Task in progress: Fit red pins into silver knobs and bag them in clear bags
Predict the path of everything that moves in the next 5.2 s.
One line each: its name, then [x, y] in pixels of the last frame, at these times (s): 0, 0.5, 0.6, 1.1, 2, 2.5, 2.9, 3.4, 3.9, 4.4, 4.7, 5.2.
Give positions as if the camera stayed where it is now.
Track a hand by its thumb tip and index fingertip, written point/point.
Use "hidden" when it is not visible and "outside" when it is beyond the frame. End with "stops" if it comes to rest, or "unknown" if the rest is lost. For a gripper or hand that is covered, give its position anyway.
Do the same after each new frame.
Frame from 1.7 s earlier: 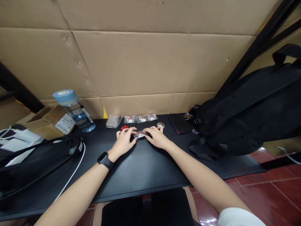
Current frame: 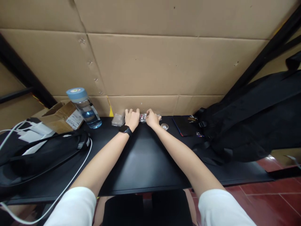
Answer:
round silver knob: [165, 126] [165, 126] [165, 126] [165, 125] [164, 124] [162, 125] [157, 127] [146, 130] [143, 131] stops
left hand: [136, 116]/[139, 113] [126, 119]/[129, 116] [126, 125]/[127, 123] [131, 126]/[132, 124] [131, 125]/[133, 125] [140, 131]/[142, 131] stops
right hand: [148, 118]/[146, 114] [156, 121]/[155, 119] [160, 126]/[160, 122] [163, 129]/[163, 125] [162, 128]/[162, 121] [160, 129]/[160, 122] [155, 131]/[154, 125] [145, 137]/[147, 126] [143, 139]/[144, 127] [142, 139]/[145, 128] [142, 138]/[145, 128] [146, 131]/[144, 132]

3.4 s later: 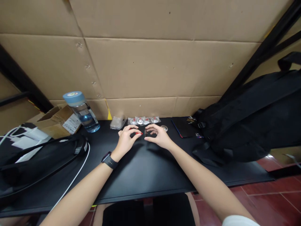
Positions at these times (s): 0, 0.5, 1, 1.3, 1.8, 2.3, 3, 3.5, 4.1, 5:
round silver knob: [145, 132] [143, 134] [143, 134] [142, 135] [142, 133] [144, 135] [144, 138] [144, 143] stops
small red pin: [140, 133] [139, 134] [139, 133] [140, 134] [140, 134] [142, 135] [141, 138] [144, 141] stops
left hand: [140, 134]/[141, 134] [141, 135]/[142, 135] [141, 134]/[142, 134] [141, 134]/[142, 134] [140, 135]/[141, 134] [143, 139]/[143, 133] [143, 143]/[142, 135] [145, 146]/[145, 141] [127, 131]/[127, 131] [129, 130]/[128, 131]
right hand: [145, 140]/[146, 129] [142, 142]/[143, 130] [141, 142]/[144, 131] [141, 141]/[145, 131] [145, 134]/[143, 135] [145, 135]/[145, 136] [145, 136]/[145, 138] [146, 139]/[146, 141] [161, 131]/[159, 126] [163, 130]/[163, 126]

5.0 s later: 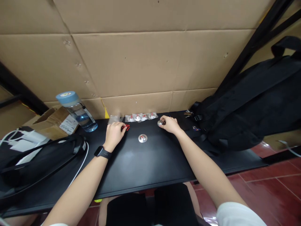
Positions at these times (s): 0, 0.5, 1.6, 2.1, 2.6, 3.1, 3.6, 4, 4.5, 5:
round silver knob: [161, 123] [158, 122] [139, 128] [138, 129] [138, 129] [138, 129] [139, 130] [140, 131] [141, 130] [142, 133]
small red pin: [126, 127] [131, 127] [138, 129] [136, 130] [137, 129] [138, 130] [138, 131] [139, 132] [140, 131] [140, 133]
left hand: [126, 128]/[126, 128] [129, 127]/[133, 127] [137, 129]/[135, 125] [137, 130]/[135, 126] [137, 130]/[134, 127] [137, 131]/[134, 126] [137, 131]/[134, 126] [138, 132]/[136, 128] [143, 137]/[141, 127] [143, 138]/[141, 129]
right hand: [160, 126]/[160, 121] [157, 125]/[157, 121] [140, 135]/[142, 124] [139, 138]/[142, 126] [138, 137]/[144, 128] [138, 137]/[144, 128] [141, 130]/[140, 131] [142, 132]/[142, 133] [142, 130]/[143, 133] [144, 131]/[144, 132]

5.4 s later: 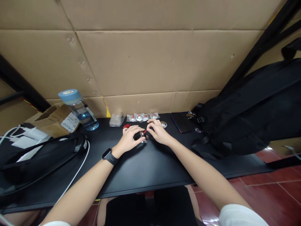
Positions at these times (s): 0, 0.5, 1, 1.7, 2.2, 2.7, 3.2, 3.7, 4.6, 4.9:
round silver knob: [144, 134] [149, 133] stops
small red pin: [142, 133] [150, 131] stops
small clear plastic bag: hidden hidden hidden hidden [116, 119] [115, 117] [128, 113] [119, 118] [112, 116] [113, 118]
left hand: [145, 137]/[144, 132] [146, 138]/[149, 130] [145, 138]/[145, 137] [118, 120]/[115, 116] [118, 119]/[116, 116] [112, 118]/[110, 114] [127, 121]/[127, 120] [111, 115]/[110, 114] [103, 116]/[102, 115] [105, 117]/[104, 117]
right hand: [148, 129]/[147, 130] [151, 128]/[151, 130] [153, 128]/[153, 130] [154, 129]/[152, 127] [161, 124]/[159, 123] [159, 125]/[158, 124] [158, 125]/[157, 124] [158, 125]/[157, 124] [158, 126]/[157, 125] [158, 127]/[157, 126]

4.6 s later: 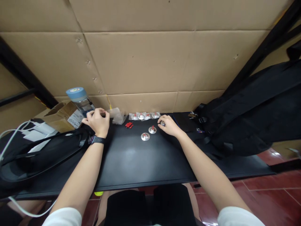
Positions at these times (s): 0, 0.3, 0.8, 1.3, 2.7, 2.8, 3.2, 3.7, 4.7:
round silver knob: [145, 136] [145, 136] [145, 136] [145, 136] [146, 137] [146, 137] [145, 135] [142, 127] [143, 128]
round silver knob: [152, 130] [152, 130] [152, 130] [152, 130] [153, 130] [154, 130] [157, 130] [148, 126] [145, 127]
small clear plastic bag: [114, 114] [116, 115] [119, 117] [117, 116] [145, 126] [145, 126] [145, 126] [143, 126] hidden
left hand: [106, 113]/[105, 113] [108, 115]/[107, 115] [118, 117]/[115, 114] [112, 113]/[108, 113] [144, 136]/[147, 136] [145, 136]/[147, 136] [144, 134]/[144, 135] [139, 124]/[139, 126] [142, 127]/[142, 128]
right hand: [159, 125]/[158, 124] [159, 126]/[158, 125] [158, 127]/[158, 126] [159, 127]/[158, 125] [155, 130]/[154, 130] [156, 129]/[155, 130] [160, 128]/[159, 130] [150, 126]/[150, 126] [147, 127]/[147, 128]

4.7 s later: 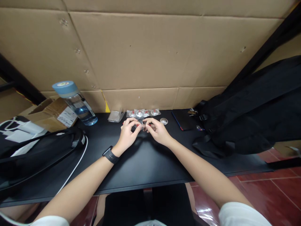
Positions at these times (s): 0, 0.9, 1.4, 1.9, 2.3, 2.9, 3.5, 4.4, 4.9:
round silver knob: [142, 126] [149, 125] [152, 128] [152, 131] [152, 131] [150, 130] [148, 131] [146, 126] [146, 125]
round silver knob: [144, 126] [151, 125] [154, 128] [154, 131] [154, 131] [152, 129] [150, 130] [147, 126] [147, 125]
small red pin: [146, 127] [152, 124] [156, 128] [155, 131] hidden hidden hidden hidden hidden
small clear plastic bag: hidden [142, 125] [144, 125] [144, 125] [145, 126] [146, 126] [146, 127] [146, 129] [147, 130]
left hand: [141, 126]/[141, 126] [140, 134]/[141, 129] [142, 138]/[146, 133] [143, 140]/[148, 134] [144, 142]/[150, 136] [144, 142]/[150, 137] [144, 144]/[151, 139] [145, 145]/[150, 141] [138, 132]/[141, 128]
right hand: [146, 126]/[146, 127] [148, 130]/[144, 120] [153, 132]/[150, 125] [152, 135]/[150, 128] [153, 136]/[152, 130] [155, 135]/[153, 127] [152, 134]/[151, 128] [148, 126]/[149, 124] [155, 125]/[151, 123]

